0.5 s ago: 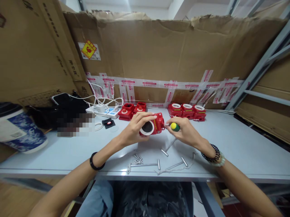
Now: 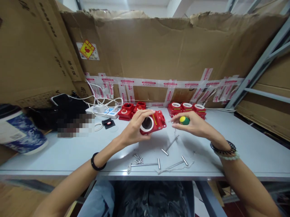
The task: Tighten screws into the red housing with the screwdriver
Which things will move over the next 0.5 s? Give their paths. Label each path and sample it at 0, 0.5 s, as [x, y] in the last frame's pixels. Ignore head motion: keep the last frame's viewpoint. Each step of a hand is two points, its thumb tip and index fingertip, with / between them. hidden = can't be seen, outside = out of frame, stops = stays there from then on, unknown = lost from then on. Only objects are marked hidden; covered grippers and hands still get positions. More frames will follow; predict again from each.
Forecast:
green and yellow screwdriver: [184, 121] [180, 132]
right hand: [172, 127]/[171, 124] [177, 139]/[177, 138]

